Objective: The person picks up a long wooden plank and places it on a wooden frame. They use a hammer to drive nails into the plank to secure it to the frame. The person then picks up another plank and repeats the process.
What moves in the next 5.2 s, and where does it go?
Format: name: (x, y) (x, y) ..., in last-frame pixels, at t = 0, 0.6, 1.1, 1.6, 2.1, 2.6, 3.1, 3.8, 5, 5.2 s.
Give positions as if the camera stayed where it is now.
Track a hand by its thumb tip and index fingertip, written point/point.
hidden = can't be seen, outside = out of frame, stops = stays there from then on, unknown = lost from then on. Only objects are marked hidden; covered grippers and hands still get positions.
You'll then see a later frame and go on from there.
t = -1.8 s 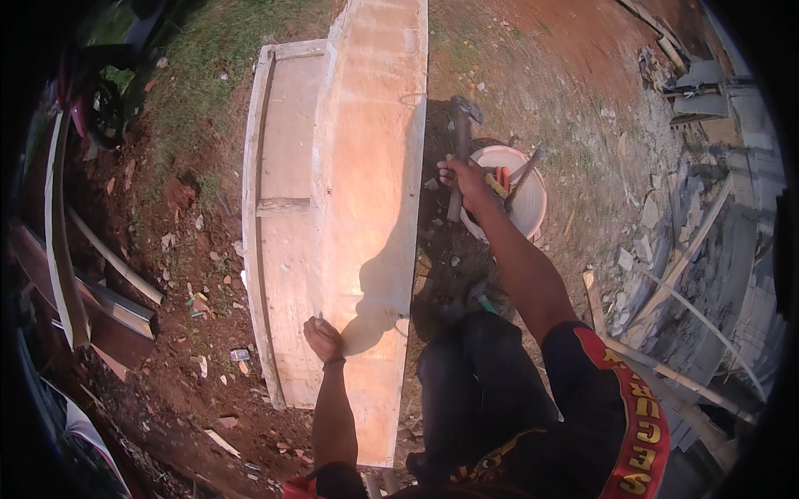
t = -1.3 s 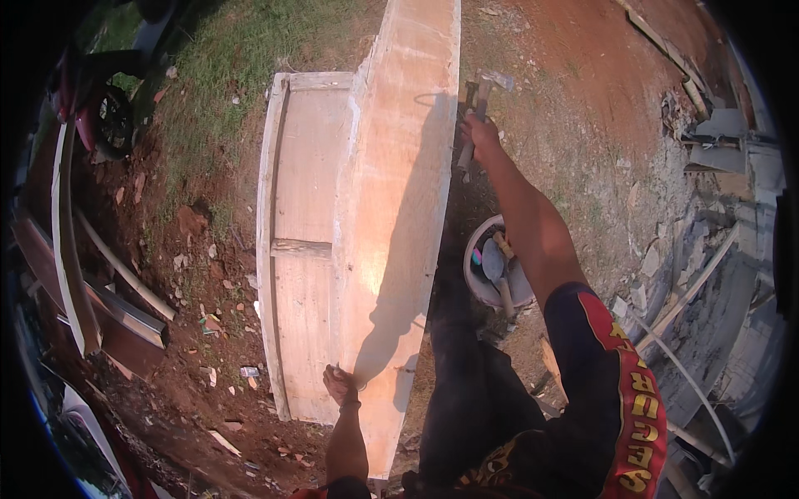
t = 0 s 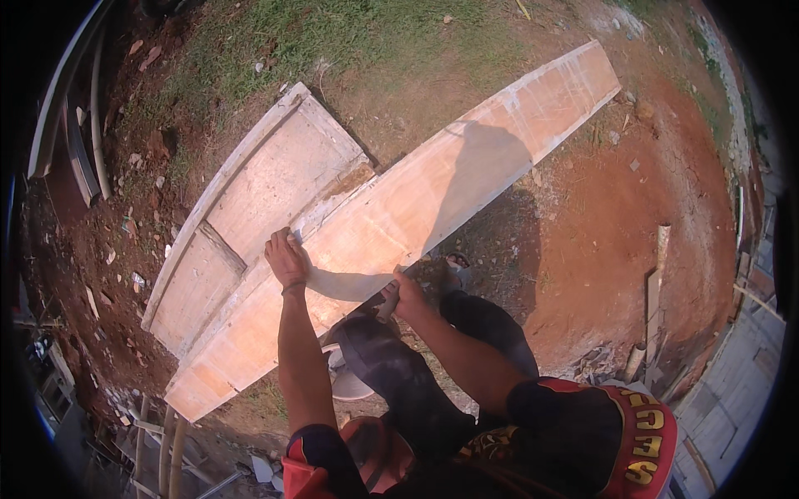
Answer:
hatchet with wooden handle: (391, 299) (500, 198) hidden hidden hidden hidden hidden hidden hidden hidden
long orange plywood formwork plank: (393, 222) (382, 221) (372, 231) (378, 234) (375, 234) (374, 235) (359, 246) (321, 271) (377, 233) (376, 225)
left hand: (291, 236)/(289, 228) (285, 228)/(286, 227) (286, 225)/(285, 224) (290, 228)/(291, 230) (294, 225)/(294, 230) (290, 221)/(292, 230) (292, 219)/(294, 229) (379, 335)/(377, 339) (344, 203)/(341, 202) (347, 188)/(346, 183)
right hand: (395, 270)/(396, 272) (488, 193)/(489, 198) (428, 214)/(420, 207) (434, 230)/(434, 208) (432, 220)/(435, 201) (434, 214)/(425, 211) (358, 220)/(356, 198) (351, 196)/(352, 172) (358, 186)/(352, 178) (357, 179)/(349, 175)

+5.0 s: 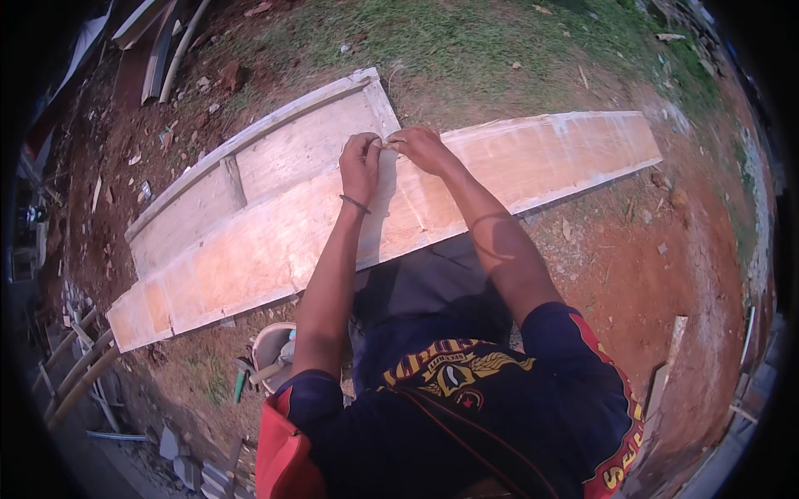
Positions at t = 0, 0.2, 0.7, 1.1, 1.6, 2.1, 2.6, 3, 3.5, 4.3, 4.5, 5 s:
hatchet with wooden handle: hidden hidden hidden hidden hidden (512, 191) (428, 161) (426, 163) (444, 165) (418, 120) (414, 99) (448, 150)
long orange plywood formwork plank: (393, 206) (395, 197) (401, 194) (401, 192) (403, 192) (399, 194) (403, 195) (403, 196) (404, 193) (402, 199) stops
left hand: (376, 142)/(373, 143) (383, 138)/(384, 134) (390, 144)/(389, 141) (389, 145)/(392, 143) (388, 146)/(393, 144) (390, 146)/(393, 147) (392, 148)/(397, 148) (390, 148)/(395, 147) (375, 151)/(369, 142) (376, 149)/(373, 154) stops
right hand: (394, 147)/(391, 141) (395, 141)/(389, 137) (483, 144)/(481, 138) (510, 241)/(517, 240) (509, 228)/(502, 231) (512, 227)/(521, 215) (455, 197)/(467, 185) (456, 195)/(468, 187) (468, 203)/(482, 198) (444, 114)/(464, 119) (445, 119)/(459, 123) (476, 169)/(480, 148)

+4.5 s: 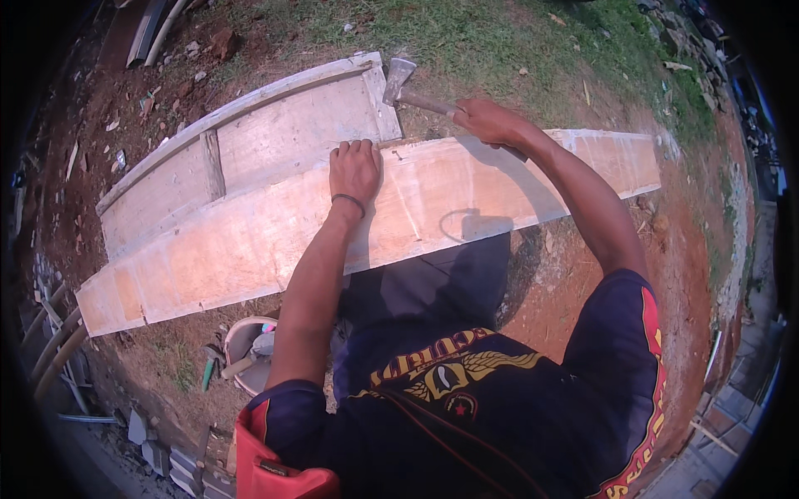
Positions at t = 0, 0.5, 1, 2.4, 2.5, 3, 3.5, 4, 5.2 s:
hatchet with wooden handle: (424, 101) (455, 163) (455, 147) (442, 205) (439, 207) (430, 203) (463, 165) (428, 139) (443, 186)
long orange plywood formwork plank: (397, 205) (396, 206) (396, 207) (387, 208) stops
right hand: (455, 128)/(467, 133) (482, 188)/(489, 166) (470, 182)/(485, 166) (489, 201)/(495, 192) (482, 204)/(487, 190) (463, 192)/(483, 179) (468, 177)/(482, 165) (460, 166)/(479, 156) (467, 182)/(482, 163)

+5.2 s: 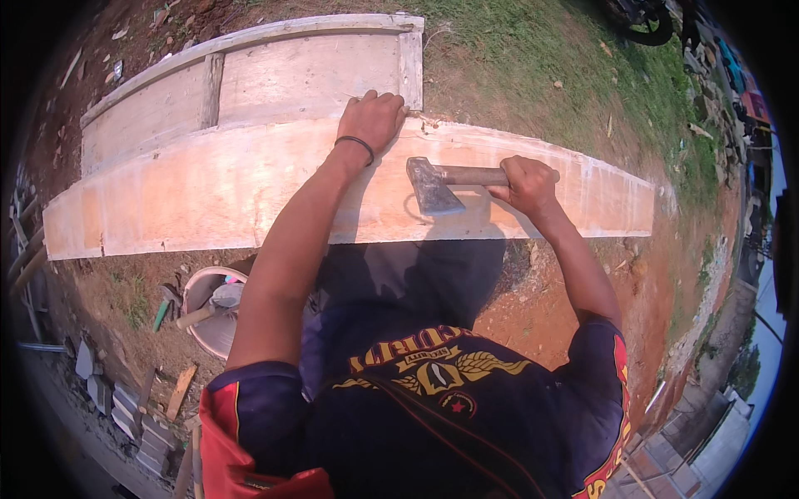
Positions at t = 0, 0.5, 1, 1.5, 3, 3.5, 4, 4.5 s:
hatchet with wooden handle: (462, 177) (480, 130) (489, 203) (465, 135) hidden hidden hidden (474, 264)
long orange plywood formwork plank: (390, 182) (390, 183) (389, 182) (390, 179) (264, 167) (264, 167) (348, 153) (401, 155)
pink bucket of tools: (216, 311) (216, 311) (216, 311) (216, 311) (216, 311) (235, 297) (235, 286) (333, 238)
left hand: (403, 110)/(395, 111) (400, 111)/(394, 110) (401, 111)/(395, 110) (402, 110)/(396, 109) (306, 246)/(287, 236) (240, 330)/(248, 330) (248, 323)/(249, 314) (295, 272)/(298, 260)
right hand: (488, 180)/(509, 167) (491, 163)/(509, 161) (481, 181)/(502, 172) (479, 177)/(497, 179) (490, 270)/(476, 275) (527, 248)/(514, 247) (548, 198)/(545, 194) (547, 204)/(543, 200)

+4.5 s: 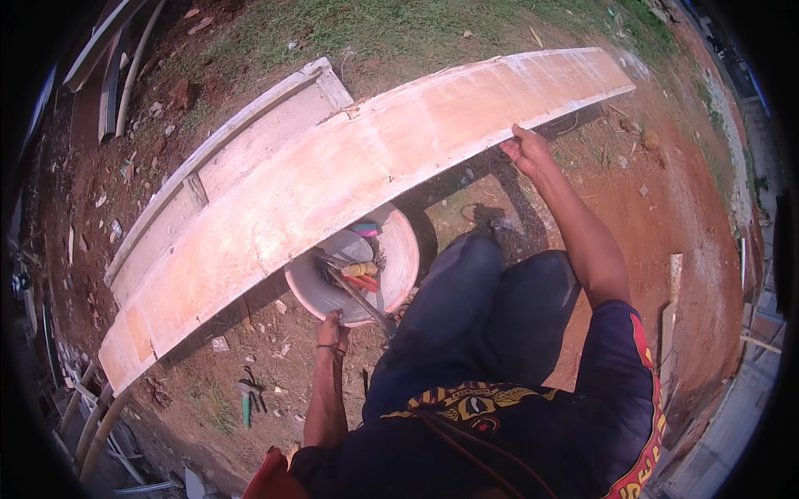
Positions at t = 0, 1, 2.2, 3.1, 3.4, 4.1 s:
long orange plywood formwork plank: (362, 162) (347, 181) (249, 300) (242, 308) (243, 302) (266, 285)
shorter framed plywood panel with grey face: (215, 175) (215, 175) (204, 204) (202, 210) (200, 197) (171, 159)
pink bucket of tools: (353, 264) (482, 188) hidden hidden hidden hidden
left hand: (338, 312)/(337, 302) (334, 242)/(341, 240) (344, 291)/(357, 288) (338, 290)/(343, 284) (334, 290)/(340, 280) (348, 281)/(349, 272)
right hand: (511, 126)/(509, 126) (510, 134)/(505, 139) (273, 220)/(263, 205) (280, 209)/(270, 201) (275, 196)/(260, 183) (213, 80)/(224, 81)

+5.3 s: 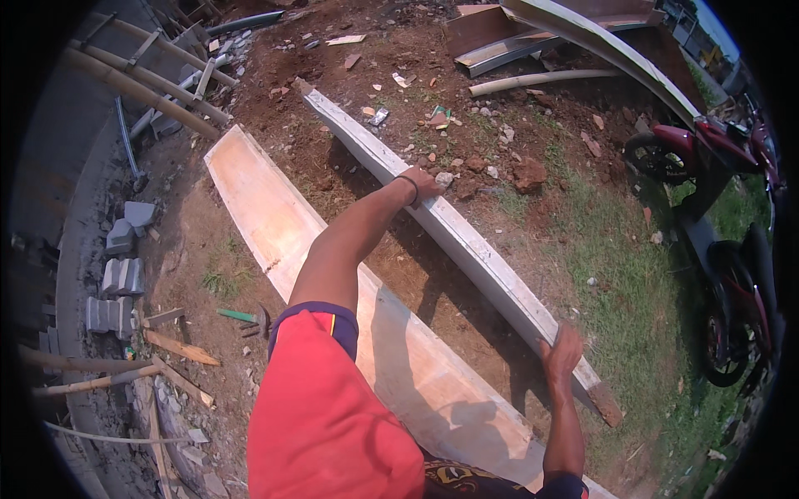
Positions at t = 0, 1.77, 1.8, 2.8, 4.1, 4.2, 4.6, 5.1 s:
long orange plywood formwork plank: (381, 337) (363, 317) (365, 317) (429, 332) (445, 346) (452, 338) (476, 335) (482, 341)
shorter framed plywood panel with grey face: (456, 243) (185, 415) (190, 414) (248, 414) (261, 434) (263, 426) (278, 409) (283, 406)
left hand: (416, 203)/(436, 192) (154, 428)/(146, 420) (160, 426)/(153, 418) (237, 419)/(219, 409) (231, 395)/(227, 389) (240, 391)/(236, 385) (258, 381)/(253, 375) (266, 381)/(260, 372)
right hand: (544, 343)/(562, 326) (447, 393)/(473, 363) (448, 392)/(473, 363) (446, 438)/(462, 418) (469, 433)/(470, 409) (474, 430)/(474, 405) (496, 411)/(493, 387) (498, 411)/(494, 386)

